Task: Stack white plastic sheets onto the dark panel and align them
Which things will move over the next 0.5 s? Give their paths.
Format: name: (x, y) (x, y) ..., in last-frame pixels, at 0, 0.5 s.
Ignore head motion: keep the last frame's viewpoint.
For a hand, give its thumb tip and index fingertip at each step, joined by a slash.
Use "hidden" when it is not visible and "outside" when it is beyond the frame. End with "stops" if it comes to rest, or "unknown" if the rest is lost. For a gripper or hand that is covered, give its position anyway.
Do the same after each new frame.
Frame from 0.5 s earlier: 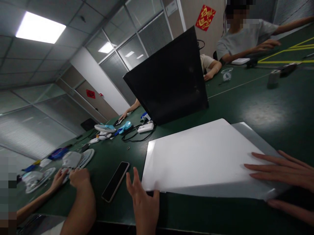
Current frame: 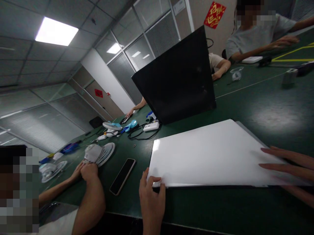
left hand: (159, 182)/(160, 182) (154, 187)/(158, 183)

